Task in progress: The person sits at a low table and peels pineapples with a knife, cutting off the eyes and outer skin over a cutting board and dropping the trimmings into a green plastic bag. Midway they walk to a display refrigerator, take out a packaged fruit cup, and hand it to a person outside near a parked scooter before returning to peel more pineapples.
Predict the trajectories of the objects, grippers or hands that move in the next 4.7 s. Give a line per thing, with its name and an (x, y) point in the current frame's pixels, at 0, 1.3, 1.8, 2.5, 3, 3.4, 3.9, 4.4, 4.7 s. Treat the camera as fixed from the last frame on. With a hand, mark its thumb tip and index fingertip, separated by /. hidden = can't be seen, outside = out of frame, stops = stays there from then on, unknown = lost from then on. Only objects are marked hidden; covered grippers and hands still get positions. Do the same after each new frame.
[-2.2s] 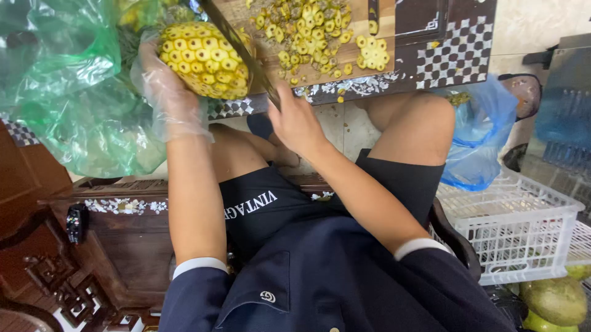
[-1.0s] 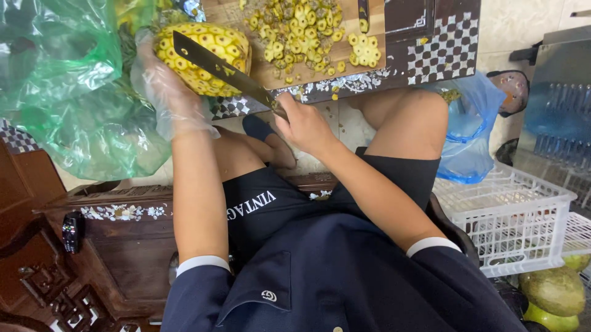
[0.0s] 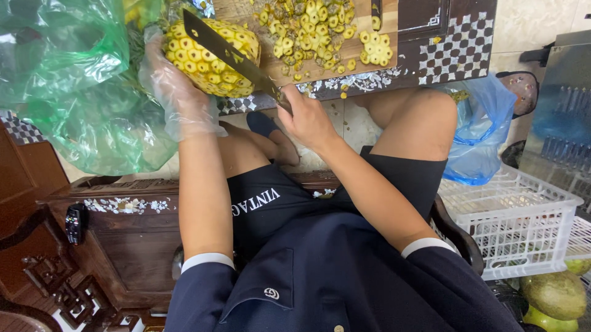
peeled pineapple: (211, 57) (217, 52) (232, 71) (205, 85) (199, 146) (215, 141) (231, 90) (234, 77) (206, 74)
long kitchen knife: (237, 60) (317, 49) (355, 43) (367, 0) (368, 11) (331, 71) (335, 69) (313, 85) (301, 84)
left hand: (157, 38)/(166, 34) (163, 36)/(173, 27) (171, 69)/(187, 52) (184, 94)/(204, 61) (154, 119)/(164, 76) (140, 112)/(125, 75) (219, 70)/(176, 46) (198, 79)/(193, 60) (144, 82)/(147, 58)
right hand: (279, 106)/(284, 93) (316, 99)/(323, 84) (319, 89)/(337, 86) (327, 19)/outside (345, 23)/outside (321, 139)/(334, 137) (327, 136)/(337, 135) (316, 142)/(323, 143) (314, 141)/(319, 139)

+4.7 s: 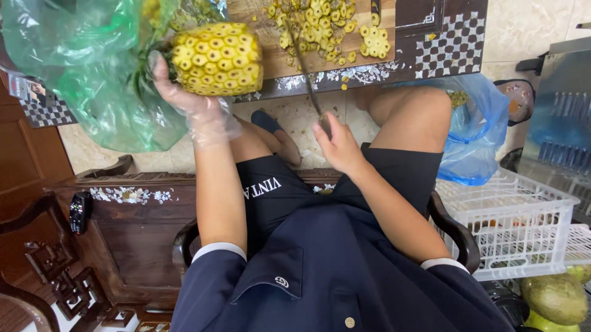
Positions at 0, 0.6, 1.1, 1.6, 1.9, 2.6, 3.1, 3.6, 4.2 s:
peeled pineapple: (216, 59) (220, 56) (223, 60) (226, 58) (230, 60) (232, 67) (236, 70) (234, 62) (237, 80)
long kitchen knife: (305, 74) (256, 58) (253, 44) (243, 38) (256, 45) (247, 42) (250, 31) (252, 14) (321, 29)
left hand: (159, 62)/(164, 40) (169, 48)/(176, 34) (173, 51)/(179, 38) (174, 52)/(185, 46) (180, 55)/(190, 35) (183, 60)/(193, 40) (187, 64)/(200, 43) (185, 59)/(197, 40) (186, 72)/(183, 56)
right hand: (315, 128)/(320, 127) (285, 98)/(294, 97) (285, 87)/(294, 83) (281, 82)/(287, 68) (290, 87)/(293, 70) (293, 90)/(300, 72) (293, 78)/(298, 60) (285, 68)/(293, 60) (324, 66)/(325, 80)

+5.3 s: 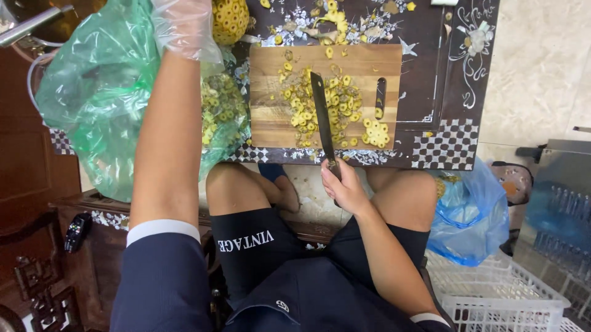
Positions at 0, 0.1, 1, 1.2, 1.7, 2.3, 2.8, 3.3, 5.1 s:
long kitchen knife: (323, 122) (320, 124) (329, 127) (330, 141) (359, 162) (418, 105) (422, 98) (427, 103) hidden
wooden cutting board: (325, 97) (325, 97) (325, 97) (325, 97) (322, 112) (321, 100) (321, 103) (301, 107) hidden
green plastic bag: (120, 106) (120, 106) (120, 106) (120, 106) (120, 106) (120, 106) (120, 106) (120, 106) (181, 117)
pile of pineapple trimmings: (319, 103) (319, 103) (319, 103) (319, 103) (319, 103) (323, 112) (325, 114) (300, 121) hidden
left hand: (222, 36)/(193, 6) (226, 33)/(193, 1) (334, 216)/(353, 195) (331, 198)/(350, 174) (304, 134)/(297, 105) (258, 131)/(248, 116) (255, 127)/(255, 122) (236, 139)/(240, 128) (222, 232)/(225, 214)
right hand: (323, 171)/(323, 173) (321, 173)/(321, 175) (341, 190)/(352, 171) (337, 196)/(348, 180) (361, 212)/(376, 199) (393, 125)/(402, 126) (390, 128)/(402, 124) (404, 134)/(410, 140) unknown

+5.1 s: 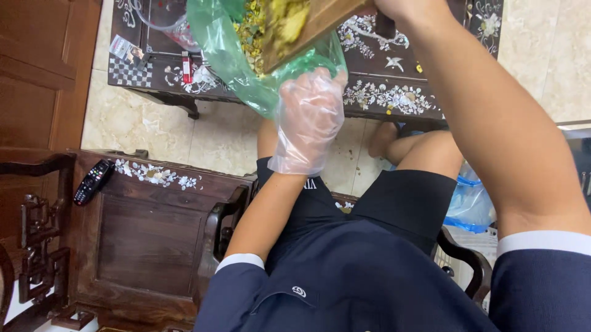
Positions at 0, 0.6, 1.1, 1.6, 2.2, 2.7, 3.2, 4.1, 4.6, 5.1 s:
long kitchen knife: hidden hidden hidden outside (455, 58) (444, 47) (530, 3) outside (381, 67) (432, 19)
wooden cutting board: hidden hidden outside outside (386, 60) (394, 53) stops
green plastic bag: (254, 51) (246, 43) (265, 29) stops
left hand: (335, 94)/(345, 73) (320, 74)/(332, 57) (322, 23)/outside (291, 47)/(262, 3) (419, 68)/(422, 41) (448, 13)/outside outside outside/(589, 13) (347, 87)/(332, 83) (420, 50)/(415, 36)

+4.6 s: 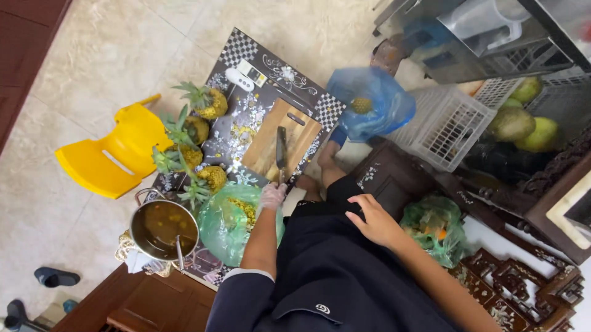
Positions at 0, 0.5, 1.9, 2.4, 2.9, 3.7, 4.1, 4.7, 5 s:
left hand: (285, 184)/(278, 186) (292, 167)/(282, 159) outside outside outside unknown
right hand: (348, 216)/(349, 201) (374, 193)/(373, 181) outside outside outside outside outside unknown

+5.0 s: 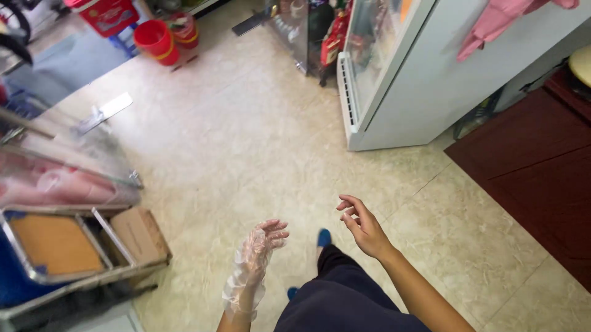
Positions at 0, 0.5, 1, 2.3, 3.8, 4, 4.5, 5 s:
glass refrigerator door: (380, 51) (380, 51) (380, 51) (427, 3) (344, 173) (339, 177) (346, 152) (376, 59)
left hand: (260, 235)/(275, 222) (259, 66)/(274, 71) outside outside outside outside outside outside
right hand: (344, 220)/(340, 201) (313, 61)/(315, 51) outside outside outside outside outside outside

